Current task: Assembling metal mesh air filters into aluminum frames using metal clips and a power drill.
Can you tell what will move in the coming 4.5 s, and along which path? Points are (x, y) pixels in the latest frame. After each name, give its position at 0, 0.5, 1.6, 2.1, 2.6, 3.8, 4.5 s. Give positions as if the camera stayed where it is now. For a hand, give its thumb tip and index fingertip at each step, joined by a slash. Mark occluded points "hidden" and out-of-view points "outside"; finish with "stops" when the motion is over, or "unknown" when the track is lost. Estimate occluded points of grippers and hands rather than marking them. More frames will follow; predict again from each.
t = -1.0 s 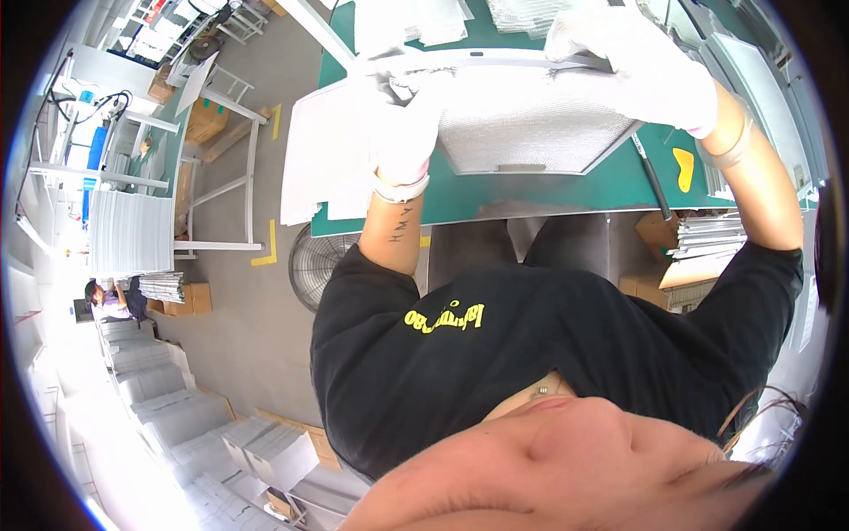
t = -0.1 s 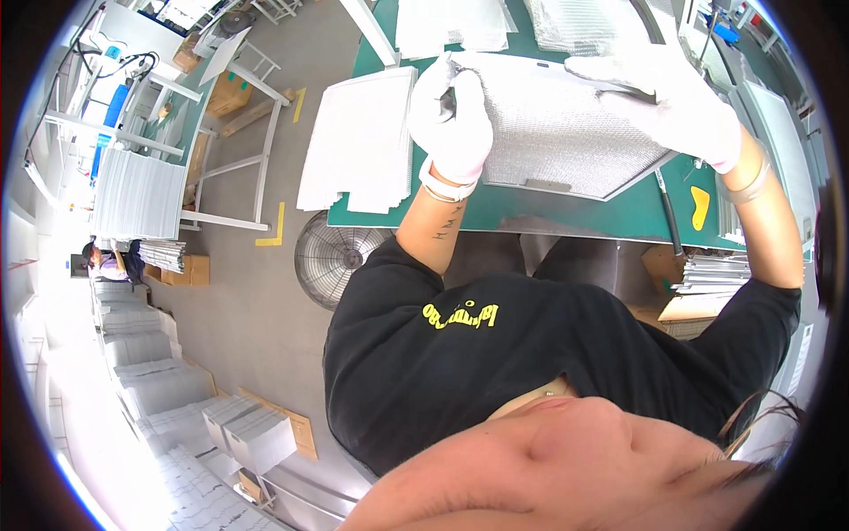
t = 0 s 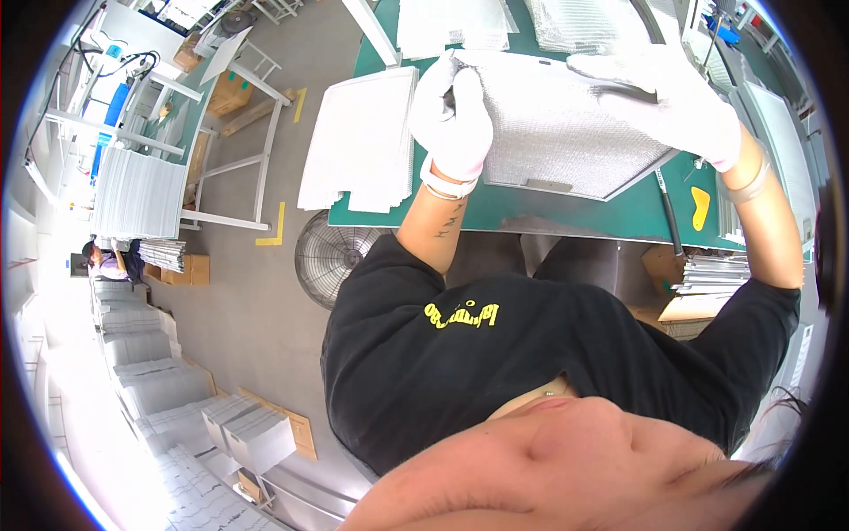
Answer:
aluminum-framed mesh filter: (557, 123) (558, 123) (563, 127) (571, 123) (567, 123) (568, 130) (589, 123)
yellow plastic scraper: (699, 207) (699, 207) (699, 207) (697, 199) (693, 202) hidden (717, 202)
left hand: (464, 76)/(448, 60) (468, 75)/(451, 57) (474, 77)/(460, 50) (450, 73)/(436, 50) (450, 66)/(434, 44) (483, 68)/(460, 34) (472, 51)/(452, 22)
right hand: (621, 102)/(579, 69) (617, 95)/(579, 63) (621, 115)/(583, 69) (699, 200)/(704, 180) (693, 218)/(695, 206) (509, 205)/(509, 202) (711, 201)/(726, 201)

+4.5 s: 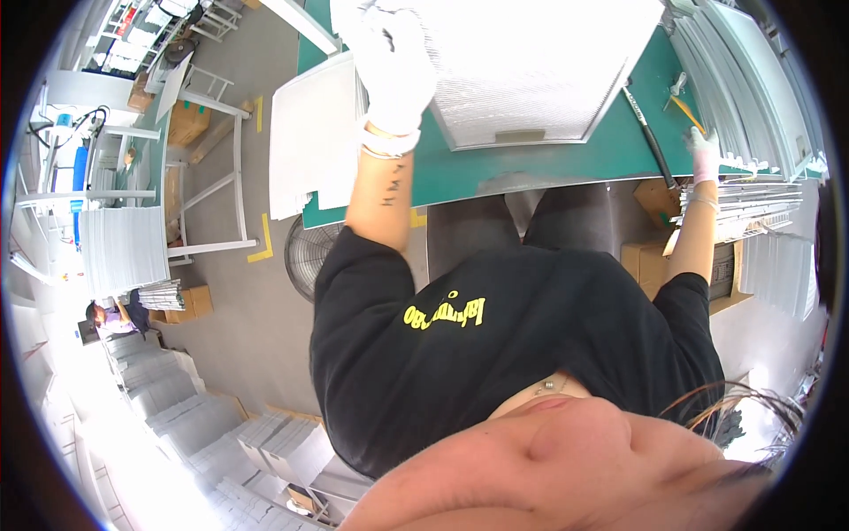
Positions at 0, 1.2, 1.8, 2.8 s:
aluminum-framed mesh filter: (528, 64) (496, 66) (479, 64) (467, 66)
black-handled hammer: (643, 125) (642, 133) (607, 124) (716, 78)
left hand: (382, 27)/(351, 5) (574, 56)/(579, 50) (560, 52)/(571, 45) (586, 65)/(577, 18)
right hand: (681, 114)/(696, 110) (601, 146)/(609, 118) (590, 147)/(590, 120) (728, 116)/(720, 68)

